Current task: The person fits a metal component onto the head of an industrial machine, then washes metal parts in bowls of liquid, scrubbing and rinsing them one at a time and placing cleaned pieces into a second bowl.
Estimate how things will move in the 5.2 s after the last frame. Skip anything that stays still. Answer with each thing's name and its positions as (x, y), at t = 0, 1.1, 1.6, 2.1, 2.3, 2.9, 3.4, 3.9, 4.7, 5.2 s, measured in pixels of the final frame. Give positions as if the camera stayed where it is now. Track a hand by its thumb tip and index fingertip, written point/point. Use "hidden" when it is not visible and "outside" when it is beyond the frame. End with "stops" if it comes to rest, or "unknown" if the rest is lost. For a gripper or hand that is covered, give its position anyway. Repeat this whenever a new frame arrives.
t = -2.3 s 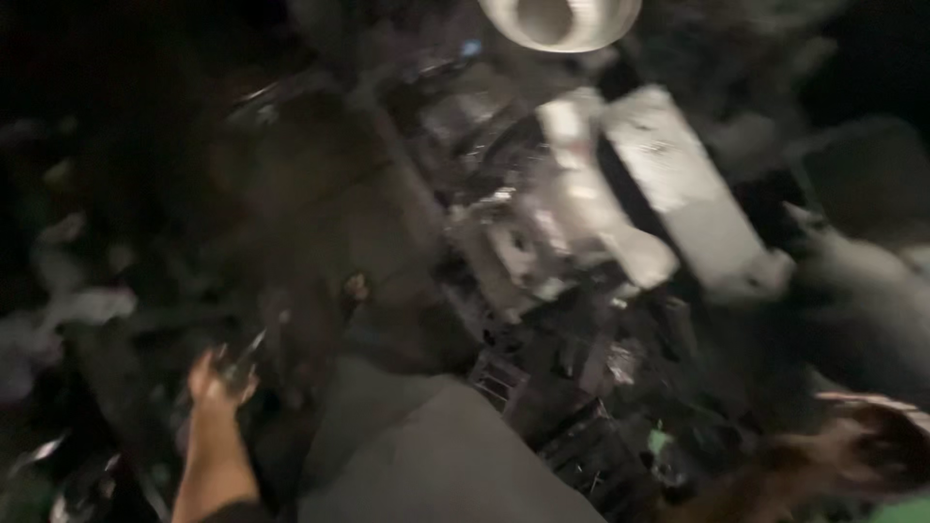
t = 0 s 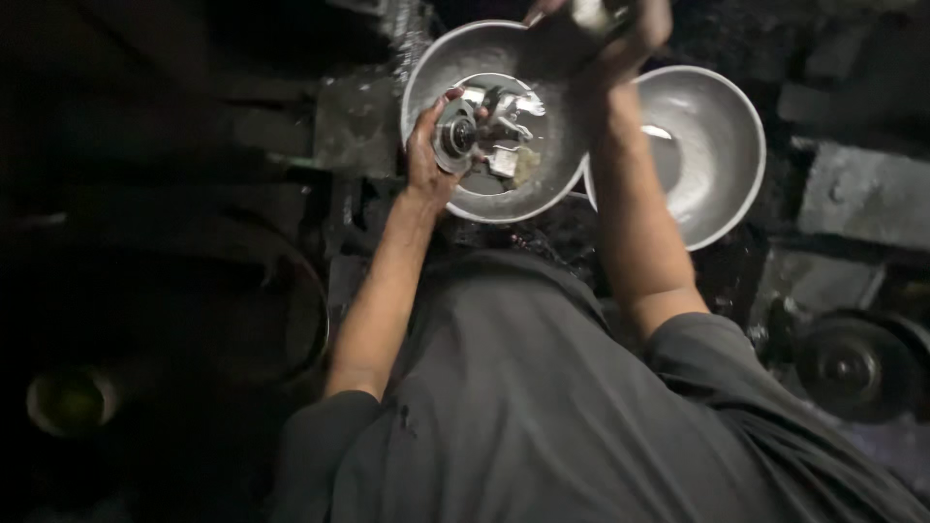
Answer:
crankshaft half with bearing: (458, 135) (482, 120) (489, 129) (507, 138) (501, 150) (476, 153) (463, 149) (427, 141) (449, 124) (463, 152)
plastic squeeze bottle: (578, 29) (559, 58) (567, 85) (588, 86) (542, 125) (667, 140) (648, 165) stops
small cleaning brush: (503, 161) (503, 161) (503, 161) hidden hidden hidden hidden (482, 164) (516, 156) (523, 136)
left hand: (436, 99)/(461, 88) (467, 75)/(492, 72) (469, 84)/(498, 85) (479, 92)/(523, 91) (474, 98)/(520, 92) (452, 122)/(476, 104) (418, 110)/(465, 91) (395, 109)/(427, 84) (414, 90)/(459, 78) (462, 108)/(482, 108)
right hand: outside (587, 21)/(575, 22) (604, 41)/(577, 42) (541, 74)/(547, 54) (536, 64)/(541, 55) (669, 85)/(672, 89) (508, 139)/(502, 101) (474, 168)/(471, 129) (511, 172)/(509, 139) (529, 153)/(512, 123)

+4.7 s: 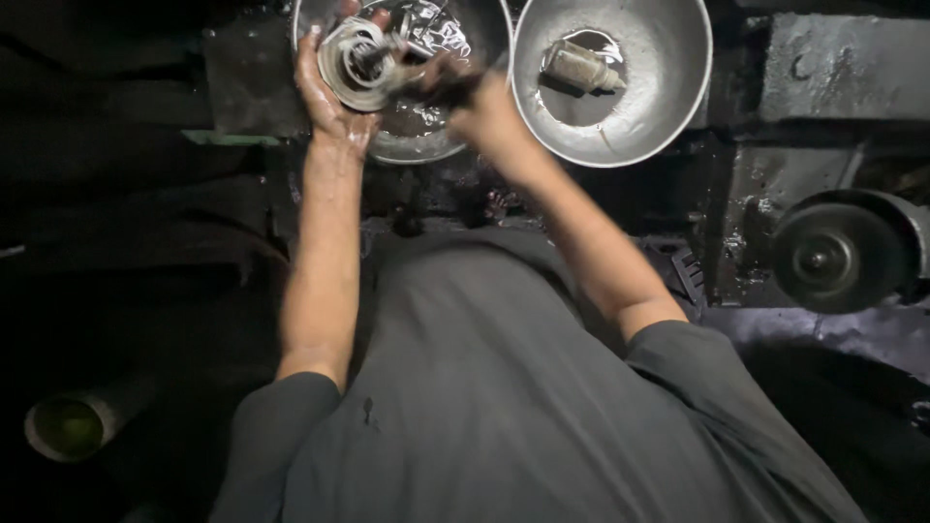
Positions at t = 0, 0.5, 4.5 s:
crankshaft half with bearing: (359, 64) (378, 91) (410, 72)
plastic squeeze bottle: (581, 68) (581, 68) (642, 99)
small cleaning brush: (433, 84) (446, 66) (402, 108)
left hand: (308, 28)/(358, 6) (361, 37)/(389, 37) (447, 42)/(455, 31)
right hand: (434, 104)/(420, 65) (458, 84)/(431, 52) (703, 83)/(667, 67)

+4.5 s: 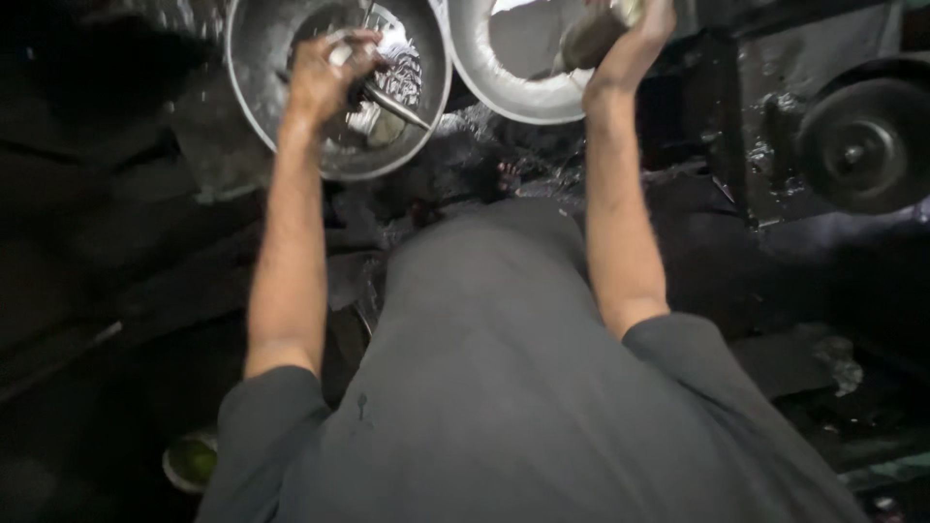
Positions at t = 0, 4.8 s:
crankshaft half with bearing: (357, 81) (410, 99)
plastic squeeze bottle: (596, 32) outside
left hand: (382, 39)/(389, 24) (319, 85)/(353, 43)

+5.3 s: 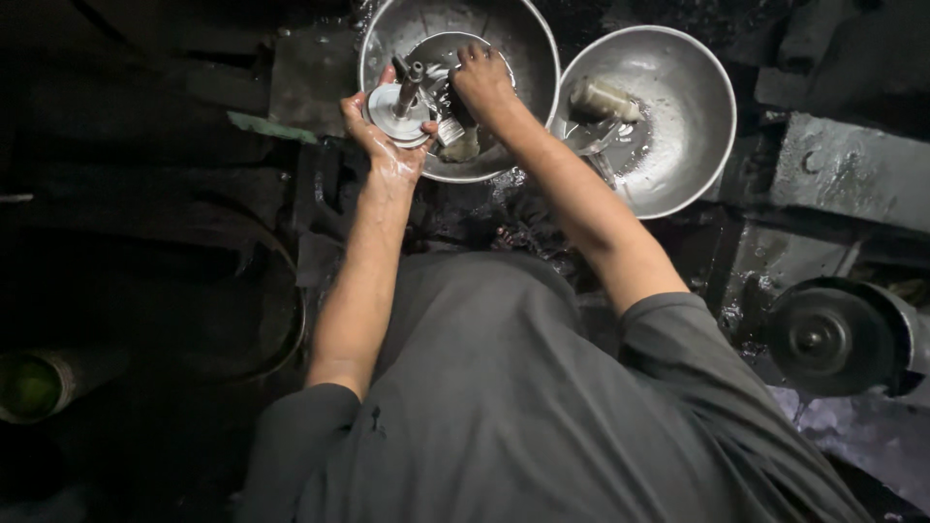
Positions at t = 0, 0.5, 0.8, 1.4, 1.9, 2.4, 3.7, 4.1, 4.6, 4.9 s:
crankshaft half with plain disc: (398, 110) (411, 114) (439, 108) (449, 110) (438, 113) (437, 112) (460, 79) (451, 73) (456, 70) (454, 64)
thin metal rod: (465, 55) (476, 52) (485, 50) (498, 50) (505, 51) (502, 44) outside outside outside outside
left hand: (355, 89)/(394, 61) (367, 91)/(406, 67) (399, 81)/(437, 64) (413, 81)/(450, 68) (400, 85)/(437, 70) (398, 81)/(437, 66) (424, 44)/(468, 26) (413, 36)/(449, 20) (412, 34)/(453, 13) (412, 29)/(455, 13)
right hand: (463, 86)/(450, 65) outside outside (525, 8)/outside (508, 46)/(520, 28) (517, 40)/(517, 2) outside outside outside outside

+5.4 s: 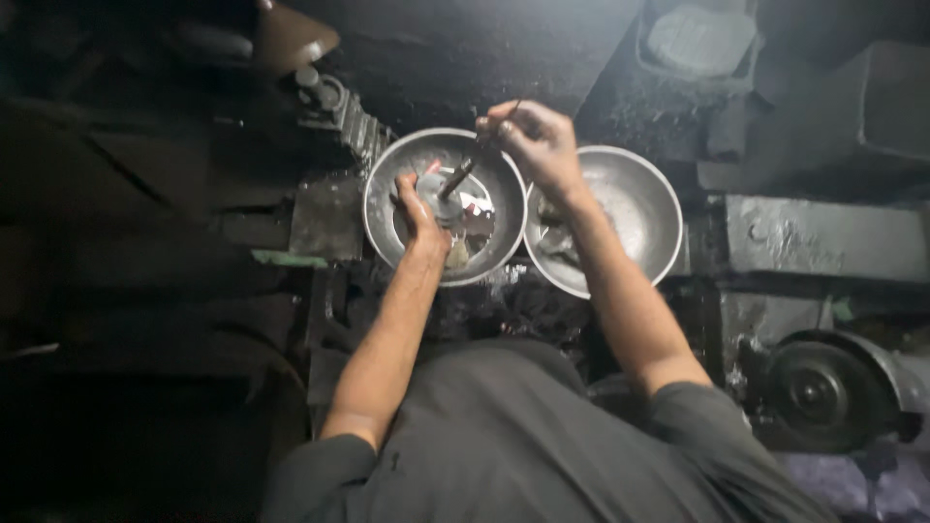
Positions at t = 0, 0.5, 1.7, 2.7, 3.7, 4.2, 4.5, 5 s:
crankshaft half with plain disc: (440, 196) (447, 197) (429, 202) (390, 232) (446, 187) (449, 190) (422, 217) (414, 217)
thin metal rod: (497, 128) (521, 113) (492, 141) (488, 183) hidden hidden hidden hidden
left hand: (406, 175)/(439, 162) (415, 175)/(451, 167) (401, 179)/(427, 168) (349, 214)/(383, 198) (382, 186)/(433, 151) (373, 185)/(435, 158) (402, 184)/(418, 189) (389, 189)/(411, 188)
right hand: (518, 109)/(511, 102) (535, 100)/(532, 90) (516, 106)/(532, 113) (471, 144)/(486, 151) (558, 108)/(482, 117) unknown

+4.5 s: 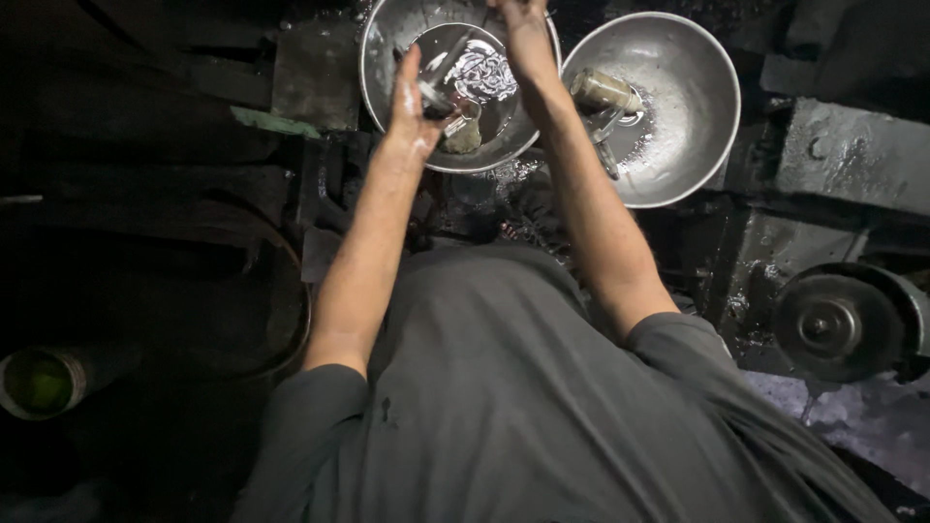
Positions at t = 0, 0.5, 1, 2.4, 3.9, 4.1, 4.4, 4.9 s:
crankshaft half with plain disc: (432, 84) (421, 82) (479, 100) (463, 114) (453, 115) stops
plastic squeeze bottle: (604, 92) (587, 92) hidden (582, 46) hidden (530, 45) (527, 42) (547, 43)
left hand: (410, 35)/(429, 48) (393, 39)/(421, 42) (469, 52)/(487, 63) (438, 75)/(476, 71) (426, 77)/(465, 69) (419, 80)/(456, 73) (415, 81)/(454, 76) (418, 84)/(463, 81)

